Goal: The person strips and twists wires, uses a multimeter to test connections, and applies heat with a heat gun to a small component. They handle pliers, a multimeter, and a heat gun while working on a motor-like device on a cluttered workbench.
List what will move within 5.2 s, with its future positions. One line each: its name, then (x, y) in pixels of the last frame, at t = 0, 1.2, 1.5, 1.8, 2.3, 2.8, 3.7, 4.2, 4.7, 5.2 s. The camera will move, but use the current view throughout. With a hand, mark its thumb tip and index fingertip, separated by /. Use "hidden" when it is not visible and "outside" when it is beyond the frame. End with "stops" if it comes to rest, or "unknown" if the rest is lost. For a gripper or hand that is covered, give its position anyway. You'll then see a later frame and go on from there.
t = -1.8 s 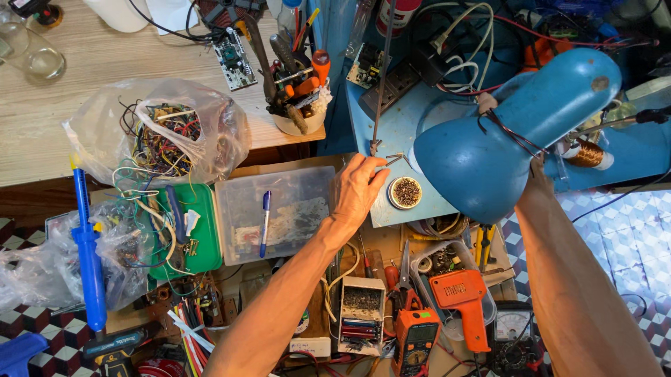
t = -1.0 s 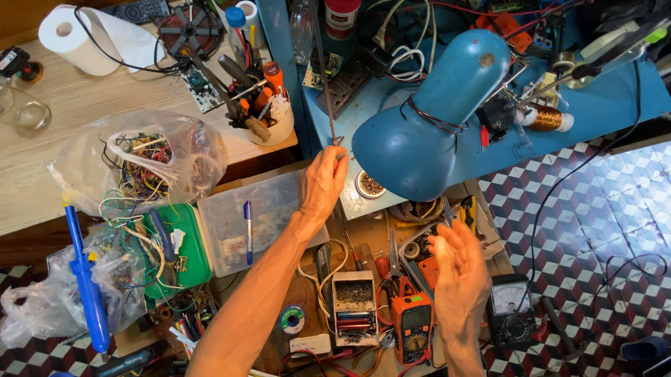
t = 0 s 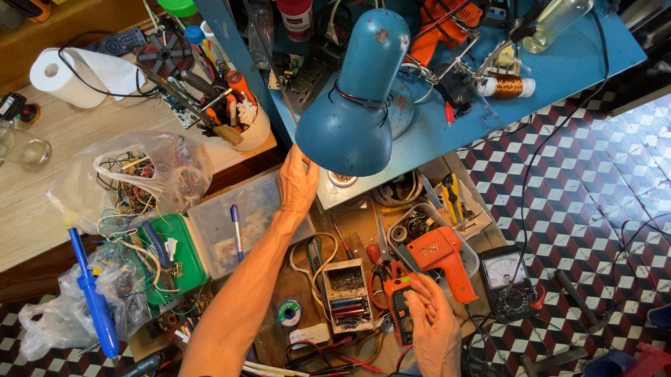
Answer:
left hand: (318, 155)/(309, 152) (313, 130)/(307, 127) (317, 126)/(310, 123) (280, 187)/(284, 186) (353, 284)/(354, 263) outside outside outside outside outside
right hand: (413, 296)/(422, 277) (421, 317)/(427, 300) (422, 321)/(429, 305) (414, 331)/(418, 313) (421, 358)/(411, 337) outside outside outside outside outside

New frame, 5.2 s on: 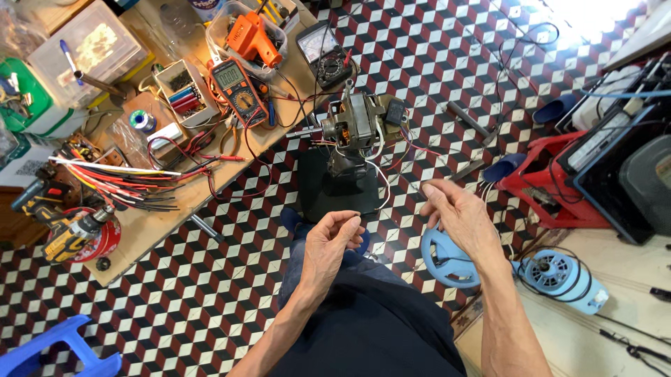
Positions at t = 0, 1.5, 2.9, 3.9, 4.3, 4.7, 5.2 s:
thin motor lead wires: (404, 152) (398, 161) (393, 161) (418, 158) (409, 156) (397, 163) (408, 173)
left hand: (355, 221)/(359, 217) (389, 206)/(386, 200) (406, 188)/(404, 175) (418, 169)/(431, 138) (398, 187)/(417, 156) (388, 181)/(386, 166) (405, 184)/(416, 187)
right hand: (429, 192)/(423, 190) (412, 182)/(408, 178) (414, 181)/(408, 183) (434, 179)/(430, 170) (437, 183)/(435, 179) (427, 191)/(425, 183) (435, 217)/(435, 211)

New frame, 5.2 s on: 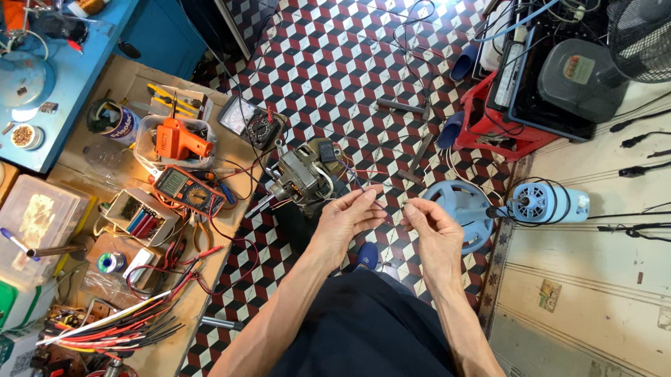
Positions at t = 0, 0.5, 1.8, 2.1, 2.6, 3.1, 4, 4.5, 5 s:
thin motor lead wires: (367, 181) (380, 186) (381, 187) (379, 186) (377, 187) (370, 184) (357, 175) (357, 170) (360, 176)
left hand: (369, 193)/(380, 190) (390, 194)/(399, 188) (389, 191)/(399, 188) (390, 193)/(398, 189) (390, 198)/(398, 193) (377, 199)/(379, 192) (365, 211)/(372, 200) (376, 203)/(380, 193) (355, 196)/(357, 184)
right hand: (409, 209)/(407, 203) (422, 214)/(418, 210) (422, 209)/(414, 207) (421, 210)/(413, 208) (407, 208)/(399, 207) (382, 216)/(380, 199) (410, 209)/(411, 202) (387, 223)/(384, 208) (381, 202)/(373, 193)

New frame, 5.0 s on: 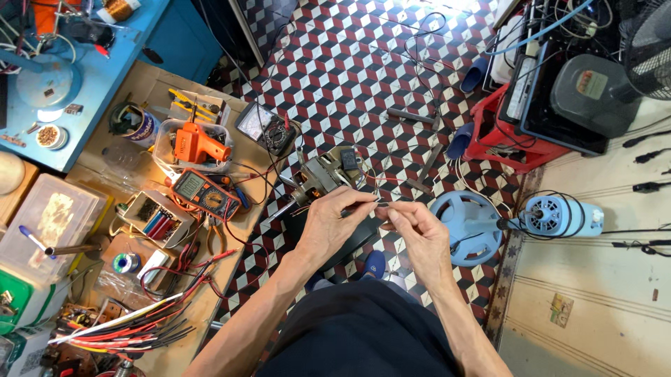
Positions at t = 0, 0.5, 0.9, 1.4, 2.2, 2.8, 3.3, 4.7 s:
thin motor lead wires: (375, 188) (373, 186) (366, 192) (358, 216) (350, 198) (343, 203) (358, 211) (371, 173)
left hand: (370, 208)/(373, 196) (375, 207)/(375, 198) (380, 223)/(378, 211) (364, 234)/(368, 225) (332, 217)/(331, 204) (334, 225)/(332, 221) (344, 244)/(336, 237) (388, 179)/(385, 174)
right hand: (395, 214)/(387, 205) (389, 205)/(388, 198) (393, 220)/(394, 207) (393, 233)/(388, 230) (362, 204)/(359, 195) (348, 203)/(344, 204) (359, 237)/(358, 247) (416, 179)/(410, 177)

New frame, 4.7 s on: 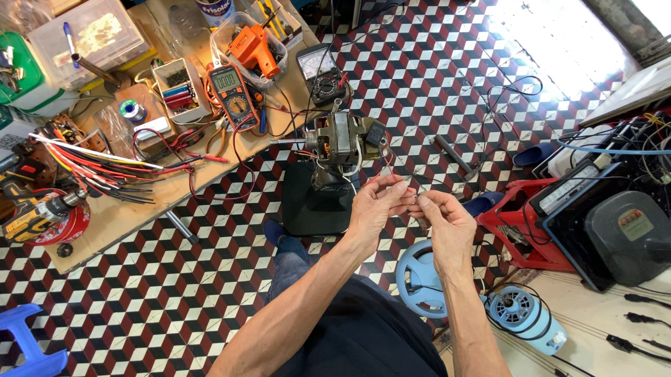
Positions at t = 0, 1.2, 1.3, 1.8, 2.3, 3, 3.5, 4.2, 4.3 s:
thin motor lead wires: (390, 171) (391, 172) (390, 170) (387, 169) (386, 166) (382, 179) (370, 200) (360, 190) (359, 187)
left hand: (401, 184)/(402, 180) (400, 183)/(402, 180) (396, 180)/(401, 180) (394, 177)/(398, 178) (386, 171)/(387, 173) (387, 169)/(390, 175) (335, 243)/(338, 233) (352, 227)/(351, 206) (361, 222)/(367, 201)
right hand: (425, 200)/(421, 195) (419, 196)/(416, 192) (416, 196)/(415, 189) (412, 186)/(402, 187) (403, 187)/(403, 186) (395, 200)/(391, 194) (393, 201)/(390, 199) (378, 198)/(375, 195) (379, 198)/(373, 195)

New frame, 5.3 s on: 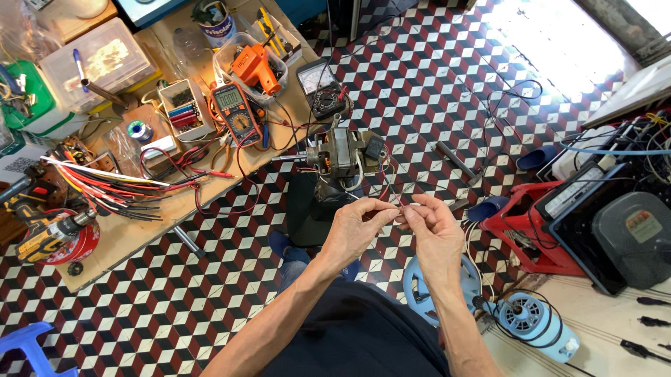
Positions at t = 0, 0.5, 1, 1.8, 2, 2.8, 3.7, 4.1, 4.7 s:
thin motor lead wires: (389, 192) (392, 190) (390, 188) (368, 190) (364, 187) (381, 183) (383, 191) stops
left hand: (395, 213)/(395, 208) (398, 210)/(396, 204) (399, 207)/(398, 204) (371, 212)/(371, 199) (361, 206)/(361, 195) (379, 201)/(382, 195) (385, 209)/(388, 209) (387, 209)/(388, 205) (388, 210)/(390, 210)
right hand: (409, 210)/(412, 197) (408, 212)/(413, 199) (409, 206)/(413, 200) (387, 213)/(389, 194) (380, 209)/(382, 185) (392, 203)/(387, 194) (399, 213)/(399, 204) (398, 211)/(406, 202) (395, 210)/(394, 207)

